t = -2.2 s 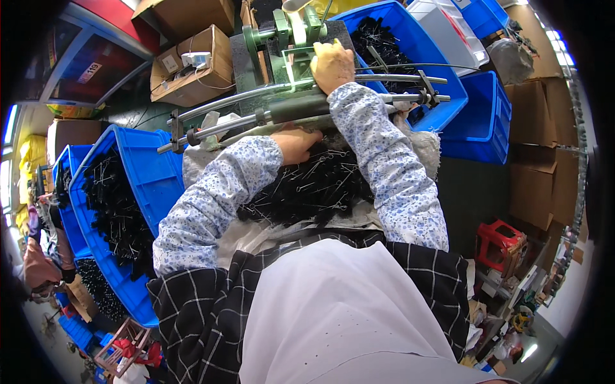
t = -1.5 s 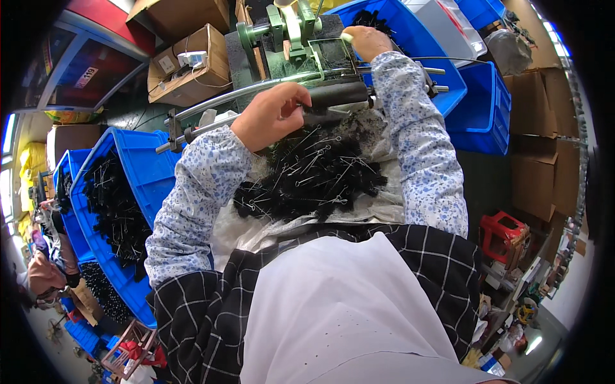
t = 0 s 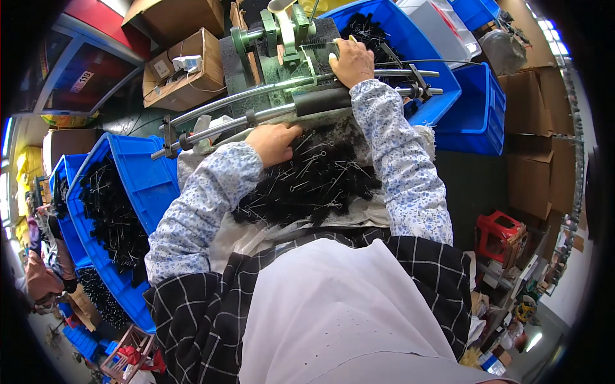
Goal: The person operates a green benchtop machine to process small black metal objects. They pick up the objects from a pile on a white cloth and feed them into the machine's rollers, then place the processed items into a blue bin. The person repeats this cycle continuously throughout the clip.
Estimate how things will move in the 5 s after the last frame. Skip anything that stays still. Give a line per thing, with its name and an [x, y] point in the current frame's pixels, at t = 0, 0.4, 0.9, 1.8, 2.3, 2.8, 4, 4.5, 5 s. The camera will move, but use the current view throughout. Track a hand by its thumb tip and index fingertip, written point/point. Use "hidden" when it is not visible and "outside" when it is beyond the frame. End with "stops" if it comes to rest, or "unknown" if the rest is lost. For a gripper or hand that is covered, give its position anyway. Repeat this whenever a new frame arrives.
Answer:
sliding carriage with black grip: [322, 101] [281, 109] [327, 101] [327, 101] [322, 100] [281, 109] [322, 101] stops
small black wire brush: [321, 44] [289, 51] [329, 44] hidden hidden hidden hidden hidden hidden
small black wire brush: hidden [297, 146] [304, 118] [316, 47] [310, 40] [289, 51] hidden hidden hidden
small black wire brush: hidden hidden hidden hidden hidden [304, 147] [308, 59] [312, 46] [309, 43]
left hand: [288, 152]/[294, 134] [288, 155]/[294, 142] [287, 124]/[294, 111] [288, 165]/[293, 146] [284, 162]/[293, 143] [289, 158]/[302, 143] [289, 115]/[290, 96] [281, 159]/[289, 139] [284, 159]/[294, 143]
right hand: [331, 55]/[335, 41] [300, 57]/[303, 47] [345, 42]/[342, 38] [327, 51]/[325, 47] [326, 49]/[321, 38] [303, 56]/[306, 52] [324, 67]/[323, 58] [328, 47]/[324, 42] [323, 47]/[316, 41]

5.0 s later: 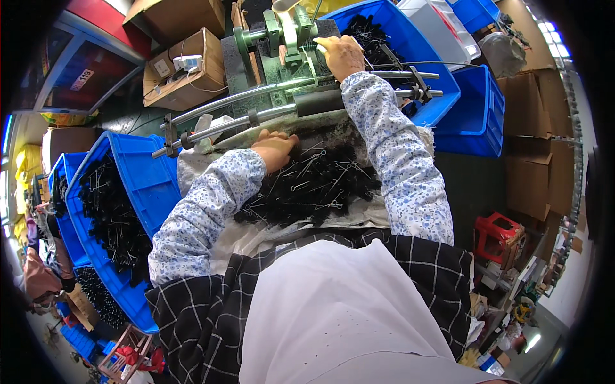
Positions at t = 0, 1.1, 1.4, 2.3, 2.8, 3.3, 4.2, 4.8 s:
sliding carriage with black grip: [321, 101] [329, 101] [329, 101] [329, 101] [327, 99] [287, 104] [327, 101] [327, 101]
small black wire brush: [308, 44] [324, 45] hidden hidden hidden hidden hidden hidden
small black wire brush: hidden [294, 120] [311, 107] [314, 47] [323, 44] [292, 51] hidden hidden
small black wire brush: hidden hidden hidden hidden hidden [314, 125] [306, 93] [317, 48]
left hand: [284, 159]/[293, 144] [283, 127]/[289, 112] [297, 114]/[301, 100] [300, 146]/[307, 130] [299, 140]/[307, 125] [305, 136]/[315, 120] [301, 96]/[301, 82] [285, 159]/[284, 142]
right hand: [322, 48]/[316, 42] [341, 45]/[341, 39] [379, 32]/[375, 21] [327, 49]/[325, 47] [335, 55]/[339, 42] [303, 58]/[305, 47] [320, 83]/[316, 77] [332, 51]/[329, 46]

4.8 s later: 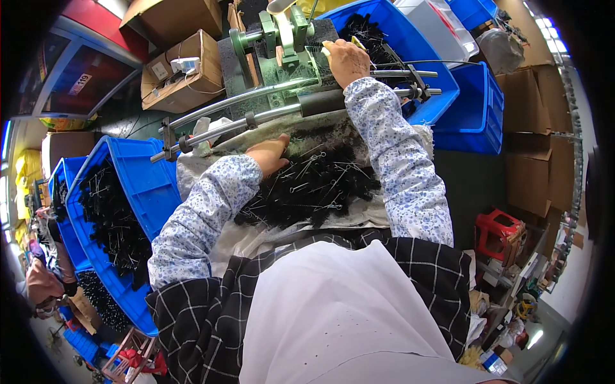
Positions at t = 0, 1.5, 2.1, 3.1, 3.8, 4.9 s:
sliding carriage with black grip: [324, 102] [324, 102] [324, 102] [324, 102] [301, 107] [324, 104]
small black wire brush: [314, 48] [328, 43] hidden hidden hidden hidden
small black wire brush: hidden [292, 107] [285, 93] [311, 47] [300, 50] hidden
small black wire brush: hidden hidden hidden hidden [275, 145] [305, 95]
left hand: [284, 161]/[283, 143] [271, 115]/[274, 102] [278, 109]/[276, 92] [266, 156]/[268, 144] [268, 151]/[269, 138] [291, 110]/[291, 97]
right hand: [330, 51]/[327, 46] [342, 43]/[341, 41] [303, 93]/[298, 82] [333, 51]/[321, 44] [312, 59]/[314, 45] [321, 92]/[315, 77]

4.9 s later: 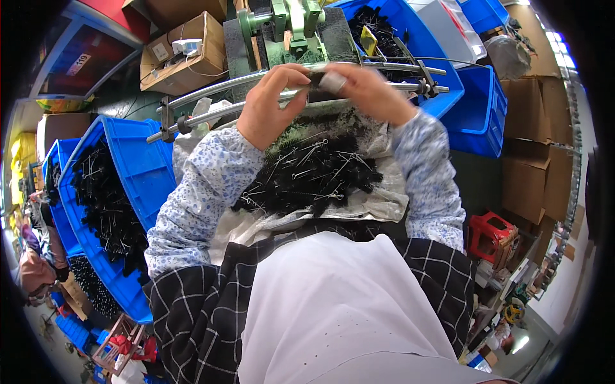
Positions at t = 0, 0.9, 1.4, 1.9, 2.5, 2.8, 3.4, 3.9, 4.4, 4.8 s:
sliding carriage with black grip: [332, 92] [332, 92] [334, 90] [293, 95] [343, 88] stops
white woven sack: [240, 226] [240, 226] [245, 226] [252, 229] [255, 235] [248, 236] [253, 246] [253, 269] [255, 253] [268, 262]
small black wire brush: [315, 80] [319, 32] [331, 33] [296, 36] [349, 30] hidden hidden hidden hidden hidden
left hand: [300, 94]/[302, 80] [289, 131]/[283, 103] [292, 146]/[296, 120] [288, 121]/[292, 114] [294, 120]/[296, 112] [283, 137]/[294, 123] stops
right hand: [331, 78]/[326, 62] [336, 36]/[330, 28] [345, 44]/[348, 29] [310, 42]/[313, 35] [368, 27]/[362, 23] [359, 77]/[358, 71] [321, 95]/[317, 82] [327, 113]/[322, 104] [398, 62]/[407, 41] [389, 157]/[392, 145]

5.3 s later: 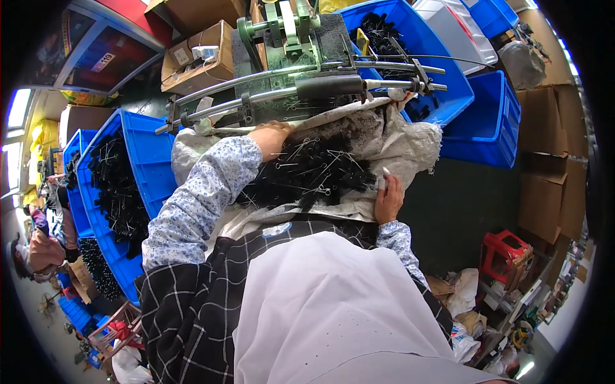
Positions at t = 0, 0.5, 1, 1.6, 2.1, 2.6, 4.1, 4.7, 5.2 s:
white woven sack: [243, 220] [238, 220] [244, 217] [243, 218] [242, 210] [228, 208] [215, 207] [229, 201] [244, 224]
pile of black wire brushes: [305, 172] [305, 172] [305, 172] [305, 172] [305, 172] [305, 172] [282, 168] [283, 162] [288, 165]
left hand: [276, 143]/[291, 126] [275, 146]/[288, 128] [278, 143]/[290, 126] [281, 140]/[288, 125] [293, 109]/[287, 95] [290, 112]/[296, 89] [277, 231]/[276, 206] [289, 263]/[297, 258] [252, 226]/[265, 206]

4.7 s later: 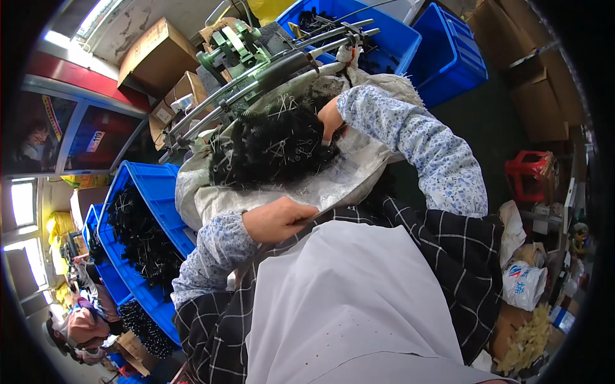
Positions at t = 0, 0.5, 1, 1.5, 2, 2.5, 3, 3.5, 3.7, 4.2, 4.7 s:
sliding carriage with black grip: [283, 69] [283, 69] [283, 69] [283, 69] [283, 69] [283, 69] [269, 70] [248, 65] [250, 55] stops
white woven sack: [242, 201] [262, 217] stops
pile of black wire brushes: [276, 144] [280, 145] [273, 129] [260, 115] stops
small black wire brush: hidden hidden hidden hidden hidden hidden hidden [248, 133] [247, 130] [252, 113] [248, 61]
left hand: [308, 224]/[315, 219] [260, 195]/[267, 174] [267, 162]/[269, 142] [264, 164]/[264, 149] [263, 155]/[258, 136] [266, 156]/[263, 137] [259, 152]/[257, 133] [244, 143]/[244, 127] [242, 140]/[241, 128] [245, 124]/[241, 113] [259, 160]/[253, 138]
right hand: [331, 144]/[335, 129] [341, 152]/[338, 133] [311, 159]/[300, 155] [287, 46]/[279, 37] [275, 39]/[271, 38] [273, 41]/[266, 38] [281, 45]/[280, 37] [275, 47]/[277, 42] [290, 33]/[290, 31] [263, 109]/[257, 101] [268, 60]/[260, 59]

